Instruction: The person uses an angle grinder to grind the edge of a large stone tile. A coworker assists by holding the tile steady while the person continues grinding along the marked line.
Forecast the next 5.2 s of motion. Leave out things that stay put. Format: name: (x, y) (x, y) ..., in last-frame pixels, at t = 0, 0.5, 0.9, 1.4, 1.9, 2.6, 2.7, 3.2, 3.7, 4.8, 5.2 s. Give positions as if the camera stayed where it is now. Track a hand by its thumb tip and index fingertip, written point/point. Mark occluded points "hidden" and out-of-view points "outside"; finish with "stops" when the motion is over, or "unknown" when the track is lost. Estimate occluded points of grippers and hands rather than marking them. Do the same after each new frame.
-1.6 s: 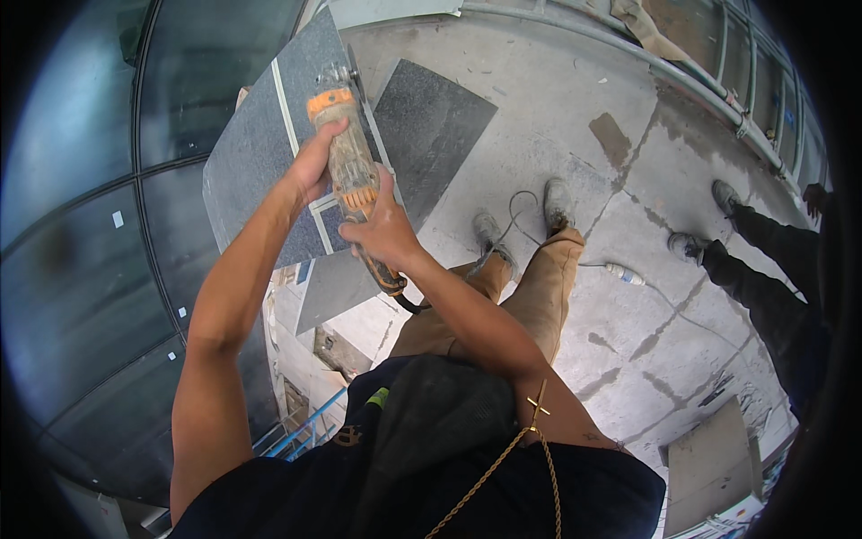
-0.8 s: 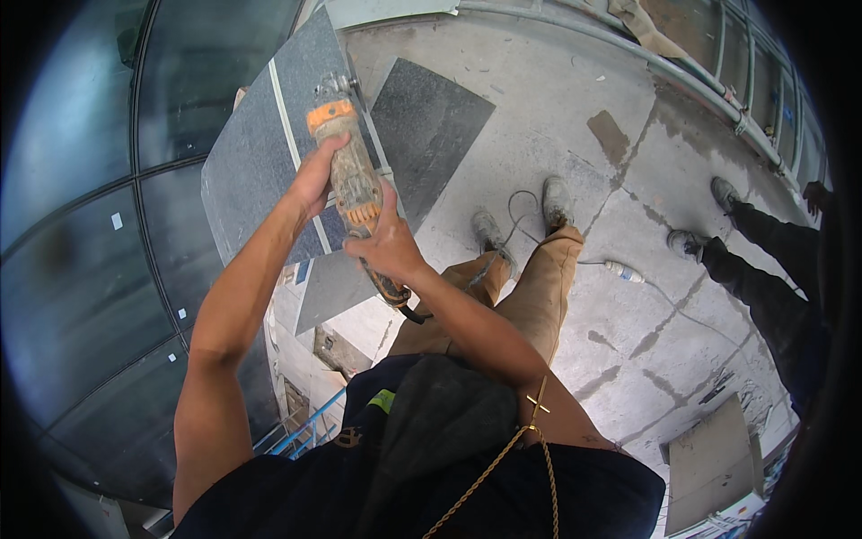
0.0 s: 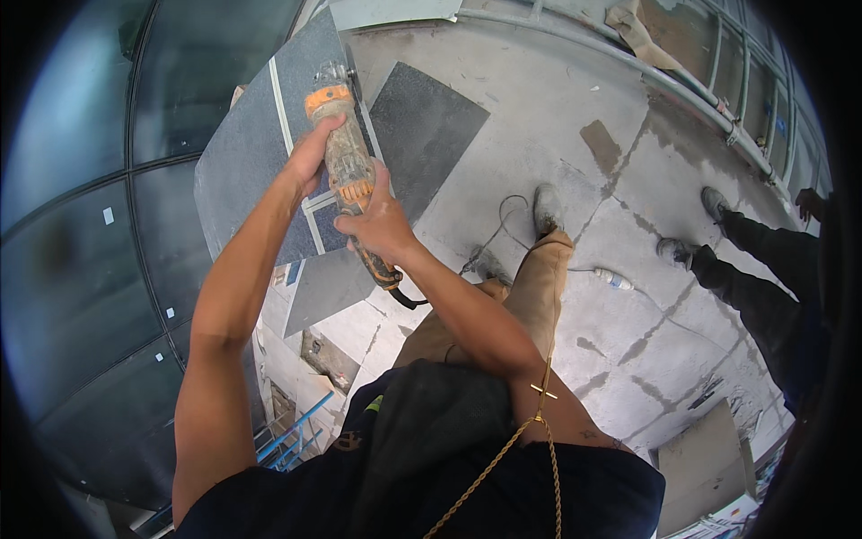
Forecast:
orange and grey corded angle grinder: (350, 174) (354, 185) (352, 185) (349, 168) (352, 186) (350, 181) (348, 177) (351, 181) (355, 199) (354, 186) (357, 199)
left hand: (340, 110)/(348, 122) (344, 124)/(349, 136) (341, 124)/(347, 137) (337, 109)/(340, 124) (342, 124)/(347, 137) (339, 121)/(343, 135) (338, 117)/(341, 130) (343, 122)/(345, 133) (346, 137)/(351, 148) (345, 124)/(349, 136) (347, 134)/(352, 147)
right hand: (340, 217)/(376, 158) (345, 235)/(378, 174) (342, 235)/(378, 173) (338, 216)/(372, 157) (343, 237)/(378, 174) (342, 231)/(376, 170) (340, 226)/(374, 165) (343, 232)/(379, 172) (344, 250)/(380, 187) (344, 238)/(379, 176) (346, 250)/(382, 186)

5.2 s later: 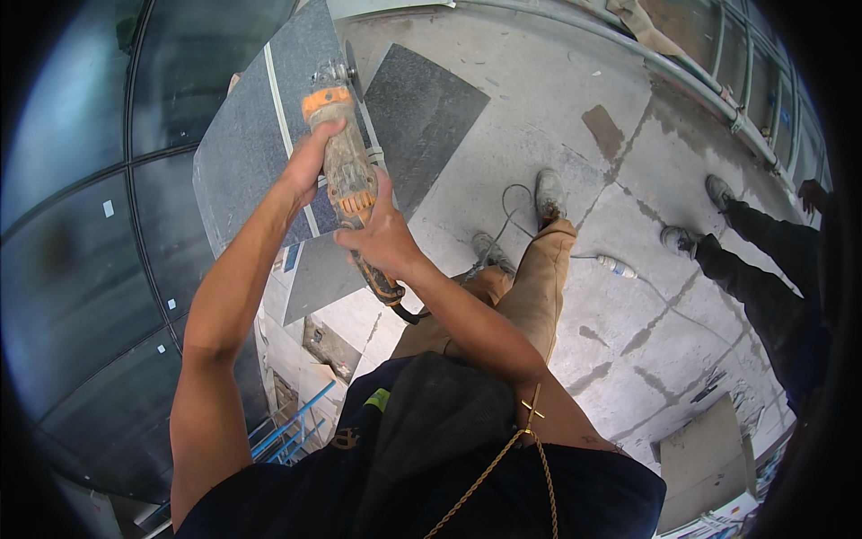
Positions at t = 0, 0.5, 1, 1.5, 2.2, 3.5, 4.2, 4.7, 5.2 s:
orange and grey corded angle grinder: (350, 183) (348, 176) (344, 157) (346, 174) (348, 178) (353, 194) (346, 172) (353, 196) (349, 178)
left hand: (339, 118)/(346, 133) (334, 113)/(344, 126) (331, 98)/(341, 111) (333, 114)/(344, 125) (336, 117)/(344, 130) (341, 133)/(349, 142) (333, 111)/(348, 125) (342, 135)/(353, 140) (335, 118)/(347, 130)
right hand: (339, 235)/(375, 170) (336, 225)/(372, 162) (334, 207)/(370, 147) (335, 225)/(372, 162) (339, 230)/(372, 166) (344, 247)/(379, 181) (336, 222)/(372, 159) (346, 247)/(380, 181) (340, 231)/(374, 167)

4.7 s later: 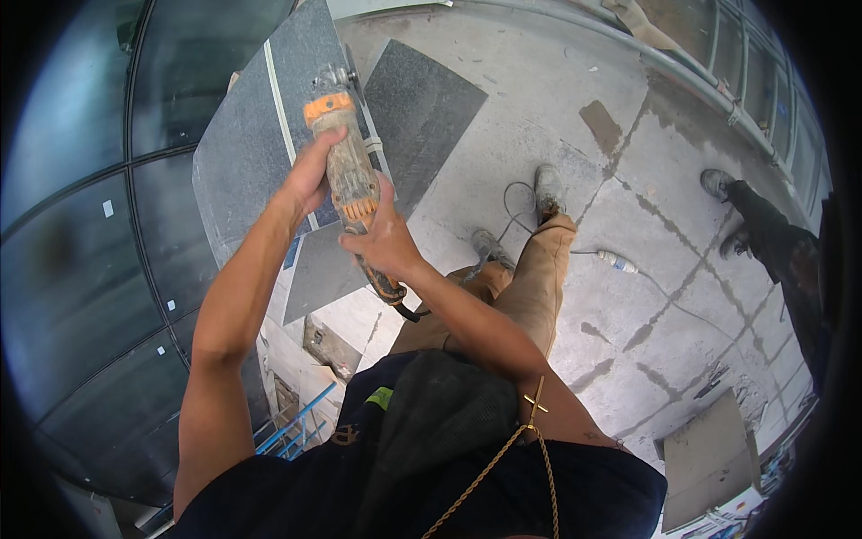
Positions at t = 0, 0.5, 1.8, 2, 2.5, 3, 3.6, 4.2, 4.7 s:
left hand: (341, 125)/(351, 132) (334, 110)/(346, 123) (343, 105)/(346, 102) (338, 98)/(341, 97) (342, 102)/(342, 99) (343, 105)/(341, 102) (342, 100)/(340, 98) (347, 113)/(344, 108) (347, 117)/(342, 111)

